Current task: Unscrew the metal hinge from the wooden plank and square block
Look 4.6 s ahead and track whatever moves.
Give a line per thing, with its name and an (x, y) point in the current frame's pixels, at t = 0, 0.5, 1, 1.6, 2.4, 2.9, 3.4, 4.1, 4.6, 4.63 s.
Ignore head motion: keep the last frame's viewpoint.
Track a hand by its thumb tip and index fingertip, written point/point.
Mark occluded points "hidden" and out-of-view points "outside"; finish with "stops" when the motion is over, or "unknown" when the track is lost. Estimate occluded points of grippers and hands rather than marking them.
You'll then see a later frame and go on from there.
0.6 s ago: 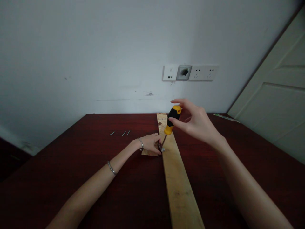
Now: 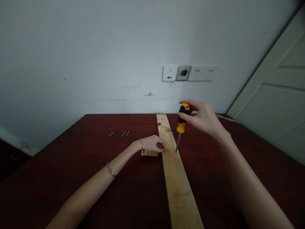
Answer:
yellow and black screwdriver: (181, 128) (181, 128) (181, 129) (182, 129) (174, 139) (170, 144) stops
small metal hinge: hidden hidden hidden (162, 148) (161, 144) (160, 142) (159, 141) stops
left hand: (162, 152)/(164, 151) (161, 152)/(161, 150) (161, 152)/(161, 150) (161, 149)/(162, 148) (161, 144)/(160, 143) (159, 142)/(159, 142) (158, 140)/(158, 139) stops
right hand: (181, 114)/(178, 104) (181, 114)/(178, 105) (181, 115)/(178, 105) (181, 115)/(179, 105) (167, 127)/(166, 123) (163, 134)/(162, 130) (164, 128)/(164, 130) (161, 136)/(164, 140) stops

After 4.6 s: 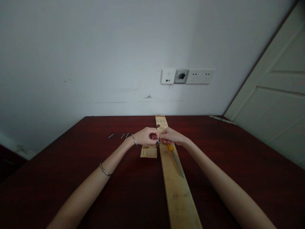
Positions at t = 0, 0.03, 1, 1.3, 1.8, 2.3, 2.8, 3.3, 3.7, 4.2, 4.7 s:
small metal hinge: (159, 141) (159, 141) (156, 136) (153, 138) (154, 140) (133, 146) (112, 151) (97, 140) stops
metal screw: hidden hidden (119, 128) (116, 140) (118, 144) stops
left hand: (156, 141)/(157, 141) (156, 141)/(157, 141) (119, 128)/(117, 127) (115, 140)/(114, 140) (117, 146)/(117, 143) (130, 153)/(137, 130) (118, 155)/(122, 142) (103, 142)/(101, 140) (103, 139)/(102, 138) (102, 140)/(100, 135) (115, 143)/(118, 133)
right hand: (160, 139)/(164, 141) (160, 139)/(164, 141) (156, 133)/(164, 139) (153, 133)/(161, 139) (154, 134)/(163, 141) (134, 140)/(144, 145) (117, 144)/(124, 151) (146, 141)/(149, 146) (154, 141)/(156, 146) (159, 145)/(162, 150) (170, 147)/(170, 141)

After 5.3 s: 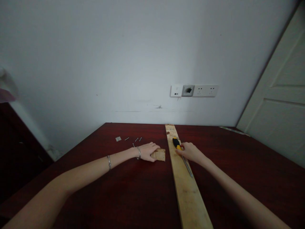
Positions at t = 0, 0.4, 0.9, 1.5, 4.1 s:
yellow and black screwdriver: (179, 149) (179, 148) (156, 154) (153, 150) (128, 130)
square wooden block: (158, 155) (127, 160) (119, 162) stops
left hand: (155, 161)/(159, 149) (122, 167)/(131, 154) (135, 161)/(142, 146) (147, 152)/(151, 147) (170, 135)/(160, 128)
right hand: (177, 150)/(180, 152) (178, 149)/(181, 152) (155, 150)/(156, 157) (157, 144)/(156, 152) (176, 190)/(185, 165)

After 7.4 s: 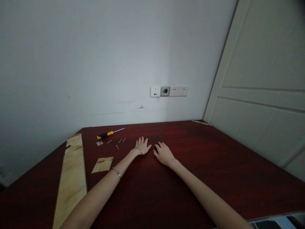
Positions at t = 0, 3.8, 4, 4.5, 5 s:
smartphone: hidden (190, 207) (190, 208) (189, 211) (189, 214)
left hand: (152, 145)/(147, 139) (183, 149)/(202, 154) (181, 148)/(199, 153) (181, 148)/(200, 153) (197, 164)/(215, 169)
right hand: (155, 151)/(155, 146) (186, 226)/(198, 187) unknown

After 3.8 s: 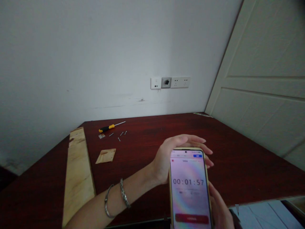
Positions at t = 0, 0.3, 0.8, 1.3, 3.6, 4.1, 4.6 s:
smartphone: (190, 192) (190, 193) (189, 196) (189, 198) hidden hidden hidden
left hand: (185, 138)/(204, 143) (182, 138)/(201, 143) (182, 138)/(202, 142) (199, 153)/(218, 157) (180, 140)/(189, 142) (171, 134)/(178, 136) (128, 114)/(130, 114)

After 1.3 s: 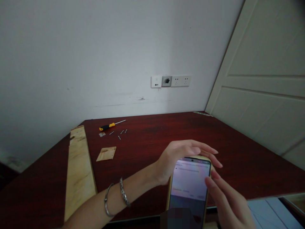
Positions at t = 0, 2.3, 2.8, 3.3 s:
left hand: (199, 151)/(217, 155) (180, 138)/(189, 140) (171, 133)/(178, 135) (128, 113)/(130, 113)

